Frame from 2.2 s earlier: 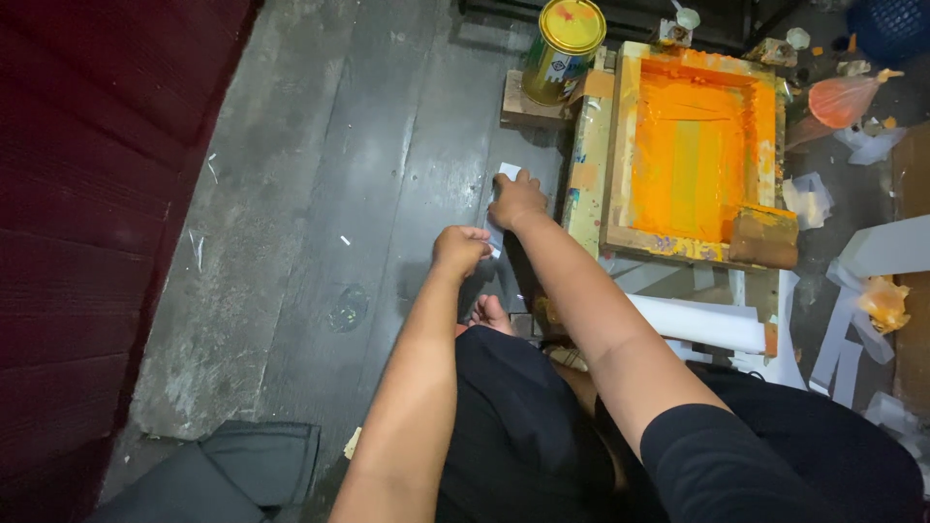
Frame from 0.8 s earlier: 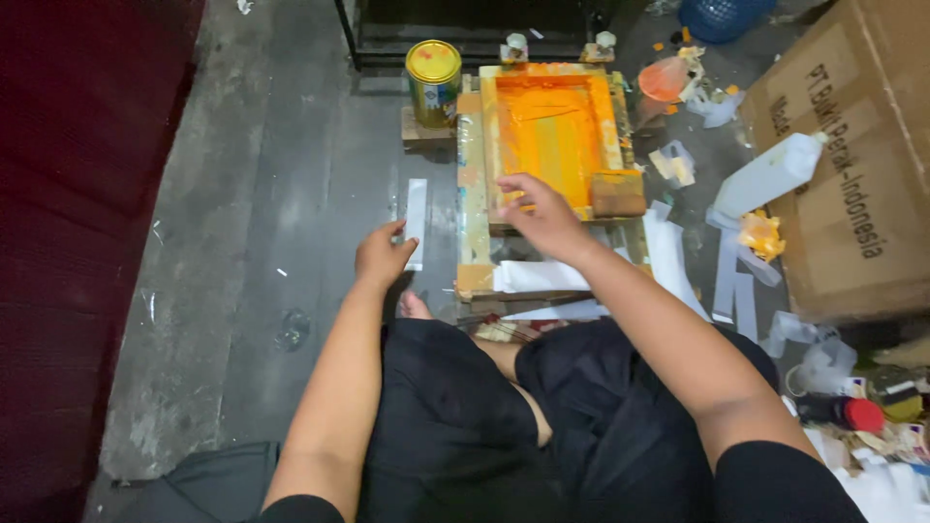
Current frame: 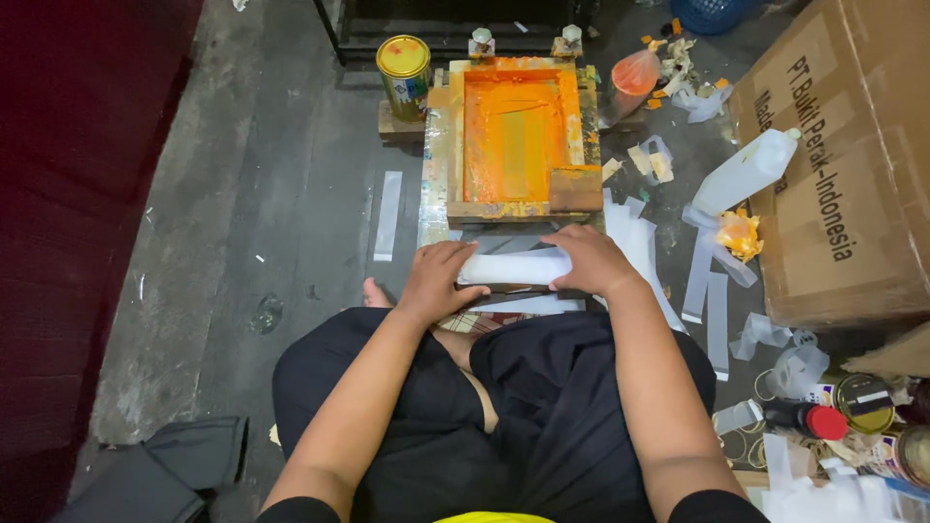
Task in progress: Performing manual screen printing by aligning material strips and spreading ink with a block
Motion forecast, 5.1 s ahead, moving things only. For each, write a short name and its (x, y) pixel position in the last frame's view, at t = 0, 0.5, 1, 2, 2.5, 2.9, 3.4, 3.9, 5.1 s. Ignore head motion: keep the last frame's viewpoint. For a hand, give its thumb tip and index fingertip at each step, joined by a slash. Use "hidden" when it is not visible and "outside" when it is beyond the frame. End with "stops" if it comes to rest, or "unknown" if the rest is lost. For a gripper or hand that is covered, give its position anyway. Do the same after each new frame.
translucent white strip: hidden hidden (514, 267) (523, 243) (536, 196) (514, 193) (524, 202) (547, 221) (490, 195)
left hand: (484, 293)/(477, 246) (479, 278)/(475, 250) (480, 280)/(476, 252) (479, 267)/(472, 238) (466, 210)/(459, 179) (452, 212)/(439, 187) (468, 217)/(458, 196) (485, 234)/(476, 212) (428, 199)/(417, 191)
right hand: (551, 288)/(544, 243) (556, 283)/(551, 257) (558, 285)/(555, 260) (555, 259)/(554, 221) (582, 207)/(610, 141) (548, 198)/(542, 193) (499, 215)/(499, 206) (489, 216)/(481, 205) (535, 185)/(532, 178)

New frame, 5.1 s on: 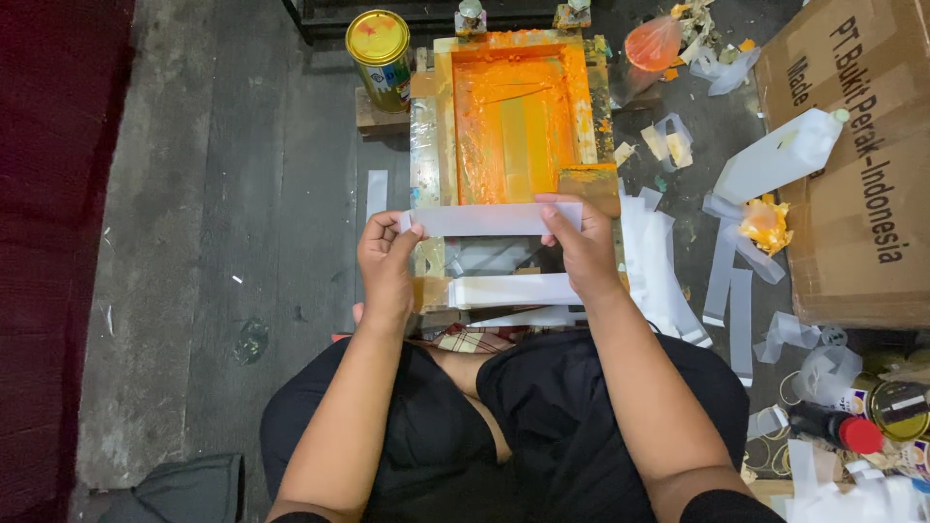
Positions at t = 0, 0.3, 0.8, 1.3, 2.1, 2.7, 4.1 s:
translucent white strip: (491, 219) (480, 216) (475, 215) (440, 241) (447, 253) (446, 251) (500, 221)
left hand: (417, 227)/(404, 218) (409, 223)/(396, 216) (406, 221)/(399, 209) (480, 252)/(469, 224) (485, 249)/(474, 249) (478, 242)/(472, 237) (432, 224)/(428, 215)
right hand: (544, 208)/(540, 196) (554, 204)/(549, 190) (554, 210)/(551, 195) (509, 240)/(505, 220) (494, 255)/(489, 236) (498, 252)/(494, 238) (575, 211)/(574, 198)

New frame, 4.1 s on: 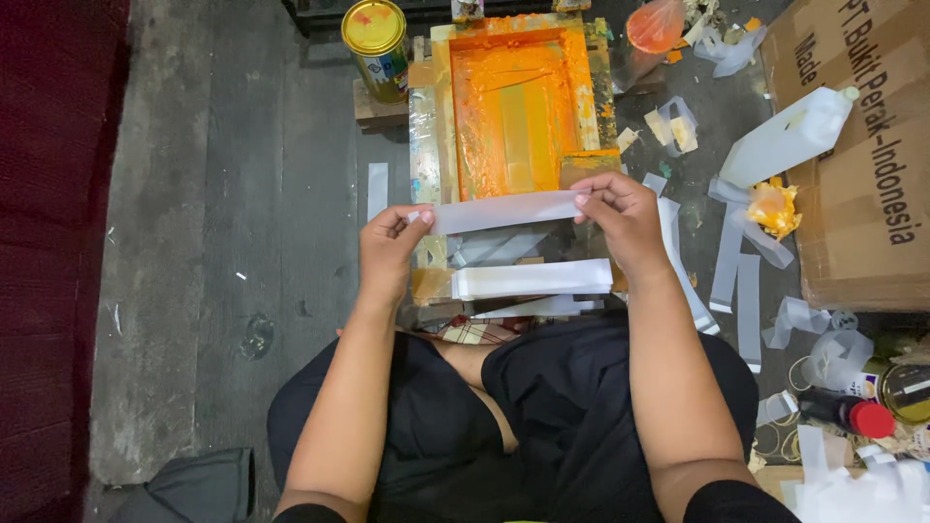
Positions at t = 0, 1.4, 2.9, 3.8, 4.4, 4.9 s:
translucent white strip: (500, 211) (509, 206) (522, 211) (544, 235) (499, 216) (467, 205)
left hand: (431, 215)/(428, 206) (445, 222)/(441, 213) (441, 223)/(431, 214) (480, 248)/(471, 235) (430, 215)/(415, 213) (397, 208)/(373, 203)
right hand: (576, 198)/(575, 185) (584, 187)/(582, 175) (552, 216)/(533, 189) (498, 237)/(493, 214) (529, 215)/(528, 194) (548, 200)/(546, 183)

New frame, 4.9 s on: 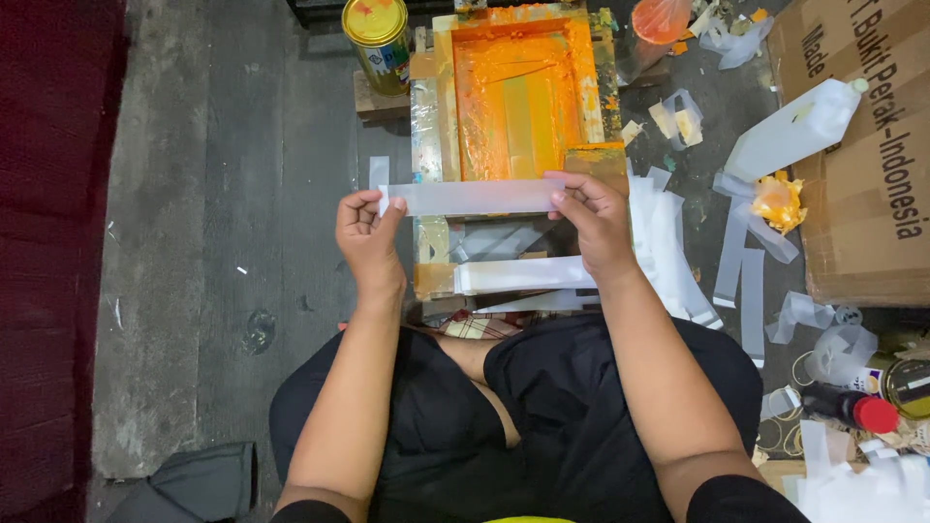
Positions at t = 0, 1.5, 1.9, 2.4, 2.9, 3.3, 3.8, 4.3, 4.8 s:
translucent white strip: (471, 198) (432, 251) (438, 238) (474, 215) (484, 203) (492, 203) (509, 205) (523, 206) (510, 229)
left hand: (399, 201)/(375, 195) (500, 245)/(498, 232) (485, 228)/(461, 240) (436, 219)/(427, 221) (424, 207)/(428, 207) (435, 211)/(431, 202) (450, 234)/(445, 213) (465, 254)/(475, 233) (464, 262)/(470, 238)
right hand: (553, 192)/(550, 175) (495, 244)/(483, 225) (516, 229)/(507, 208) (555, 204)/(550, 184) (568, 196)/(564, 177) (571, 191)/(569, 175) (588, 175)/(588, 163) (599, 174)/(606, 137) (565, 228)/(565, 159)

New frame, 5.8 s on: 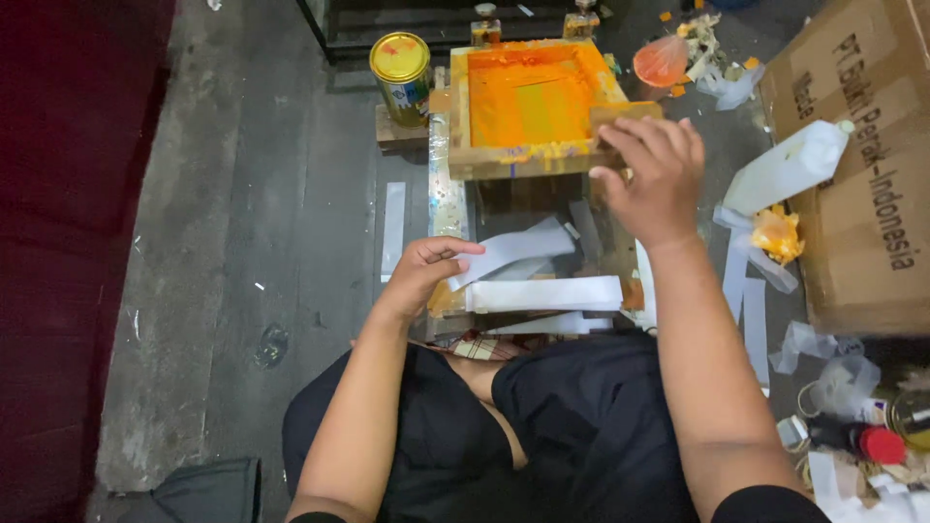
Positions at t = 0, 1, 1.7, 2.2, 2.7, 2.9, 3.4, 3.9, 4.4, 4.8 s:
translucent white strip: (509, 250) (532, 188) (533, 187) (535, 211) (538, 222) (536, 227) hidden hidden hidden hidden
wooden printing screen with orange ink: (532, 105) (551, 76) (544, 89) (543, 112) (540, 124) (538, 130) (531, 142) stops
wooden squeegee block: (625, 119) (698, 40) (674, 60) (650, 110) (630, 142) (615, 157) (612, 189) (570, 156) (518, 115) (515, 171)
left hand: (469, 266)/(480, 244) (550, 284)/(536, 247) (552, 272)/(537, 228) (553, 273)/(534, 239) (552, 279)/(539, 239) (547, 281)/(539, 254) (501, 275)/(493, 239) (465, 225)/(456, 196) (446, 208)/(436, 184) (452, 215)/(444, 192)
right hand: (593, 168)/(605, 132) (605, 120)/(614, 88) (600, 143)/(615, 109) (594, 195)/(601, 140) (590, 215)/(588, 158) (584, 229)/(578, 166) (575, 241)/(568, 174) (567, 190)/(546, 167) (532, 156)/(515, 127) (544, 205)/(524, 197)

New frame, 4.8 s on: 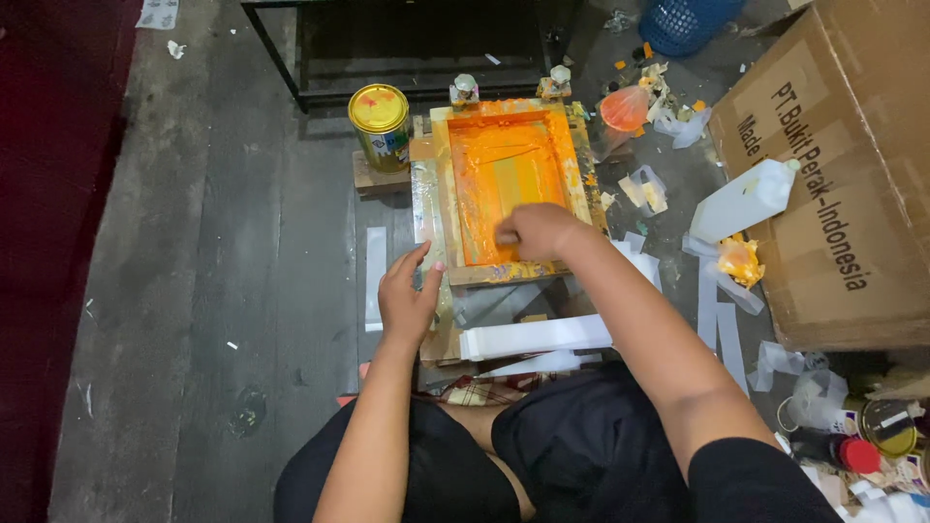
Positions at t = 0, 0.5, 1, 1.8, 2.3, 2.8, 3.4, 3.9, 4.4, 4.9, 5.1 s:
wooden squeegee block: (514, 232) (506, 174) (511, 220) (509, 198) (519, 248) (509, 194) (518, 234) (509, 204) (516, 244) (506, 200) (511, 226)
right hand: (529, 251)/(506, 242) (516, 193)/(498, 165) (520, 245)/(507, 227) (514, 223)/(499, 181) (529, 257)/(515, 256) (515, 213)/(498, 180) (528, 244)/(514, 242) (518, 222)/(496, 190) (526, 252)/(512, 252) (514, 219)/(496, 184) (522, 242)/(502, 220)

